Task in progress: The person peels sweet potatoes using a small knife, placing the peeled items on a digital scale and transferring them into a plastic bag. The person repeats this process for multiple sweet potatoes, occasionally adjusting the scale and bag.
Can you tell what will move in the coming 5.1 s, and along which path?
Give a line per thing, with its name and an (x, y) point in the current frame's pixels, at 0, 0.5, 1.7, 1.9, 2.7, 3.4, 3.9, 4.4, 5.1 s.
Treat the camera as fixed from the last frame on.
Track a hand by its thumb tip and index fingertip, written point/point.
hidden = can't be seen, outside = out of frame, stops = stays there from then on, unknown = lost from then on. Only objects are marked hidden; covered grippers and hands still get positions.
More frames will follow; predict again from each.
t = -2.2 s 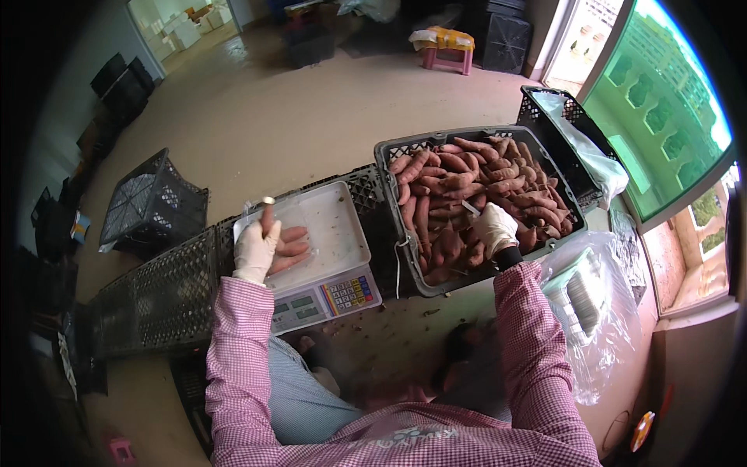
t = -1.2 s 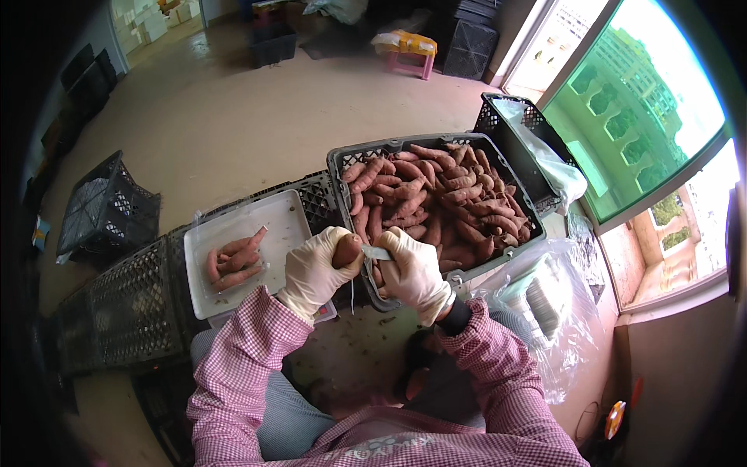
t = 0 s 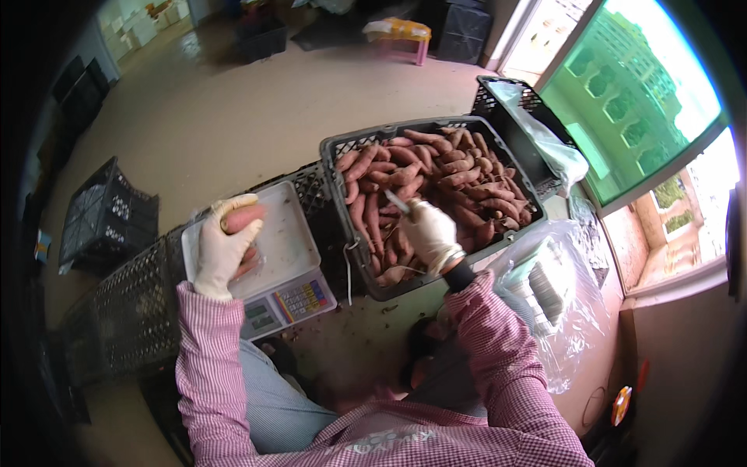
small knife: (397, 202) hidden hidden hidden hidden (395, 207) (417, 221) (399, 174) (353, 233)
plump sweet potato: (243, 217) hidden hidden (220, 277) stops
long tapered sweet potato: hidden hidden (412, 192) (384, 211) (309, 209) (330, 195) (229, 238) (222, 240) (222, 240)
left hand: (260, 228)/(255, 205) (253, 249)/(245, 235) (252, 229)/(252, 231) (357, 255)/(340, 207) (338, 219)/(329, 195) (305, 191)/(327, 179) (224, 246)/(219, 219) (281, 252)/(281, 224) (353, 247)/(350, 229)
right hand: (404, 212)/(409, 213) (413, 227)/(421, 220) (411, 201)/(425, 193) (384, 203)/(382, 200) (391, 224)/(386, 221) (394, 215)/(396, 216) (422, 225)/(426, 223) (411, 184)/(408, 167) (365, 238)/(359, 225)

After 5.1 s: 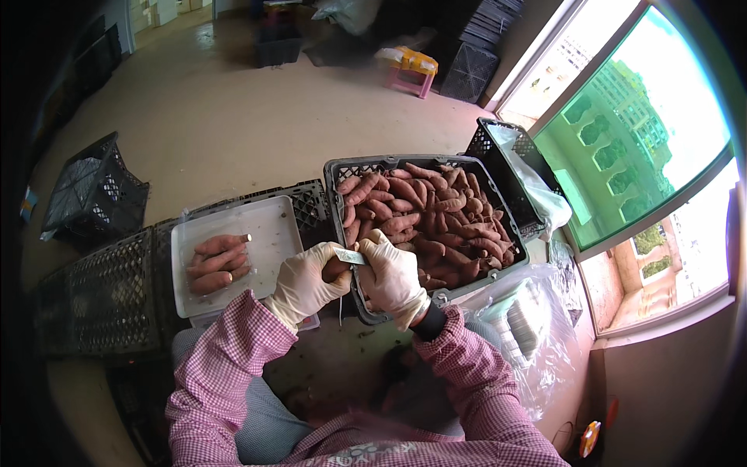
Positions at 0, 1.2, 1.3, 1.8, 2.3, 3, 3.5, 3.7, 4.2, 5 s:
small knife: (350, 257) (353, 246) (349, 248) (385, 223) (360, 242) (385, 226) (337, 267) (351, 246) (361, 246) (378, 246)
small sweet potato: (335, 267) (321, 251) (320, 253) (304, 268) (325, 299) (336, 267) (318, 282) (318, 285) (323, 280) hidden
small sweet potato: hidden hidden hidden hidden (347, 240) (323, 241) (332, 248) (331, 251) (331, 242) (191, 237)
left hand: (349, 271)/(347, 252) (328, 249)/(343, 236) (326, 246)/(344, 237) (303, 239)/(308, 254) (357, 273)/(355, 241) (338, 255)/(336, 239) (317, 231)/(330, 246) (317, 233)/(332, 247) (313, 226)/(327, 234) (209, 230)/(200, 215)
right hand: (361, 264)/(357, 250) (357, 256)/(359, 243) (356, 257)/(359, 244) (397, 232)/(395, 217) (349, 249)/(349, 241) (390, 236)/(387, 234) (348, 267)/(351, 251) (360, 244)/(364, 238) (341, 255)/(338, 254) (365, 251)/(369, 247)

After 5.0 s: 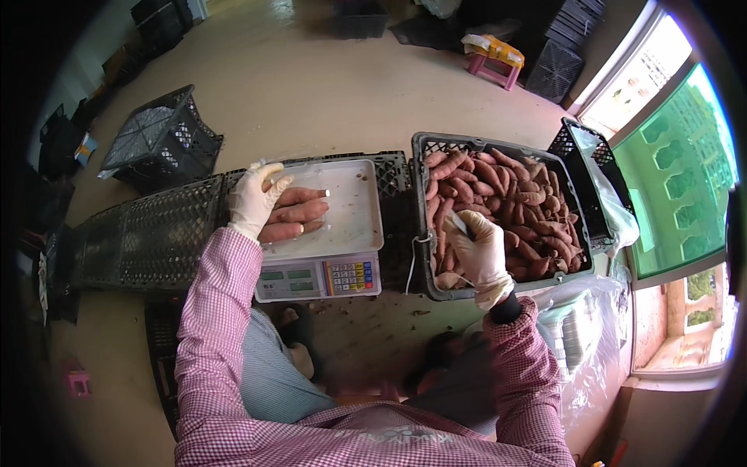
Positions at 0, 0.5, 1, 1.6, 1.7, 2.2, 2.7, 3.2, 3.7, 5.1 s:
small knife: (458, 222) (470, 213) (511, 222) (491, 220) (487, 219) (501, 211) (467, 221) (426, 246) (440, 239) (477, 224)
small slim sweet potato: hidden hidden hidden hidden hidden hidden (465, 229) (411, 249) (422, 258) (335, 197)
left hand: (288, 180)/(280, 165) (359, 164)/(357, 165) (373, 199)/(378, 200) (285, 221)/(285, 210) (289, 222)/(289, 212) (278, 209)/(275, 211) (377, 263)/(373, 258) (426, 254)/(427, 235) (426, 265)/(433, 240) (337, 202)/(341, 187)
right hand: (445, 224)/(449, 222) (465, 218)/(468, 211) (500, 223)/(503, 221) (484, 221)/(487, 217) (482, 221)/(485, 217) (501, 220)/(504, 216) (457, 240)/(470, 233) (435, 254)/(434, 238) (428, 248)/(432, 243) (474, 234)/(474, 226)

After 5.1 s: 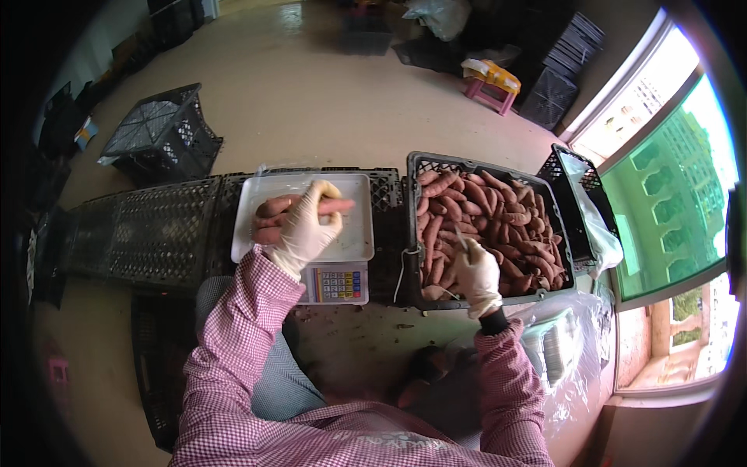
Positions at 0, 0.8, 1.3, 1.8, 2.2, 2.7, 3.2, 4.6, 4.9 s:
small knife: (461, 239) (480, 234) (324, 207) (321, 191) (454, 231) (483, 182) (473, 213) hidden (444, 252)
small slim sweet potato: (328, 207) (291, 205) (291, 205) (326, 197) hidden hidden hidden hidden hidden
small pointed sweet potato: hidden hidden hidden hidden hidden hidden (452, 210) (409, 251) (265, 190)
left hand: (329, 212)/(334, 197) (182, 176)/(187, 170) (191, 182)/(199, 182) (210, 174)/(218, 173) (238, 178)/(245, 181) (237, 186)/(243, 188) (346, 226)/(345, 218) (396, 243)/(410, 238) (288, 199)/(277, 185)
right hand: (458, 249)/(458, 242) (474, 238)/(472, 235) (325, 213)/(324, 201) (321, 198)/(328, 182) (453, 239)/(461, 237) (481, 193)/(487, 188) (452, 219)/(452, 217) (431, 251)/(427, 247) (442, 256)/(432, 258)

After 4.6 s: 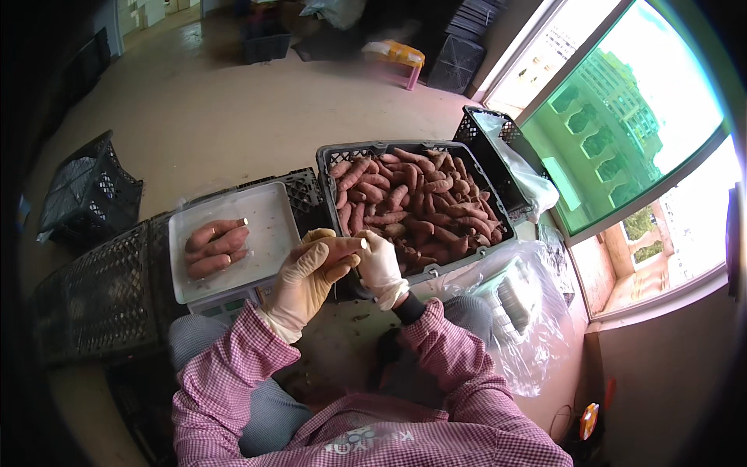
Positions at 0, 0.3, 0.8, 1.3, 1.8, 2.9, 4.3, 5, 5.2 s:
small knife: hidden (376, 239) (373, 237) (356, 244) (260, 226) hidden hidden hidden hidden
small pointed sweet potato: (337, 248) (192, 223) (160, 263) (160, 256) (170, 221) (169, 286) (143, 395) hidden hidden
clear plastic clamshell box: (217, 249) (217, 249) (217, 249) (217, 249) (222, 240) (213, 237) (116, 349) (177, 420) (180, 427)
left hand: (322, 244)/(335, 235) (215, 226)/(201, 214) (164, 244)/(166, 262) (160, 235)/(163, 243) (161, 189)/(180, 198) (178, 252)/(178, 248) (111, 385)/(115, 374) (180, 389)/(176, 392) (176, 394)/(171, 392)
right hand: (363, 241)/(359, 238) (376, 243)/(367, 248) (371, 244)/(363, 242) (357, 253)/(349, 252) (260, 242)/(254, 230) (260, 256)/(264, 255) (321, 272)/(312, 272) (327, 314)/(320, 314) (322, 323)/(317, 319)

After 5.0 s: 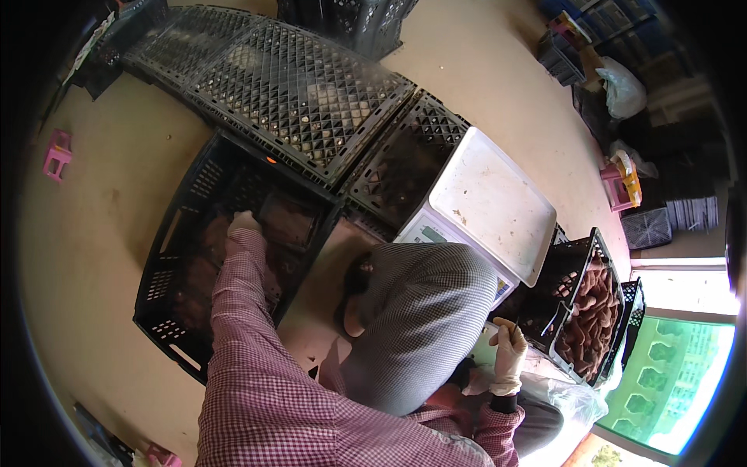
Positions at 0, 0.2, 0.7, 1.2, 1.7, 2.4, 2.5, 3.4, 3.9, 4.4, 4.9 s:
small knife: hidden hidden (520, 341) (537, 413) (539, 420) (544, 262) (549, 269) (574, 312) (565, 319) (577, 314) (578, 299)
small pointed sweet potato: hidden hidden hidden hidden (506, 152) (494, 150) (504, 156) (552, 251) (549, 257) stops
short sweet potato: hidden hidden hidden hidden hidden hidden hidden hidden (563, 305) (589, 299) (597, 305)
clear plastic clamshell box: hidden hidden hidden hidden hidden (613, 287) (573, 256) (594, 281) stops
left hand: (258, 219)/(250, 216) (246, 217)/(241, 209) (229, 217)/(228, 211) (351, 66)/(353, 77) (557, 129)/(557, 126) (512, 138)/(504, 125) (522, 146)/(512, 130) (560, 266)/(550, 270) (558, 311)/(565, 300) (584, 289)/(584, 284) (592, 290)/(589, 281)
right hand: (501, 328)/(495, 322) (488, 328)/(485, 321) (529, 349)/(538, 334) (531, 421)/(532, 422) (537, 424)/(536, 424) (551, 274)/(558, 270) (516, 250)/(522, 249) (562, 319)/(562, 318) (564, 327)/(571, 321) (575, 318)/(579, 315) (574, 311)/(571, 309)

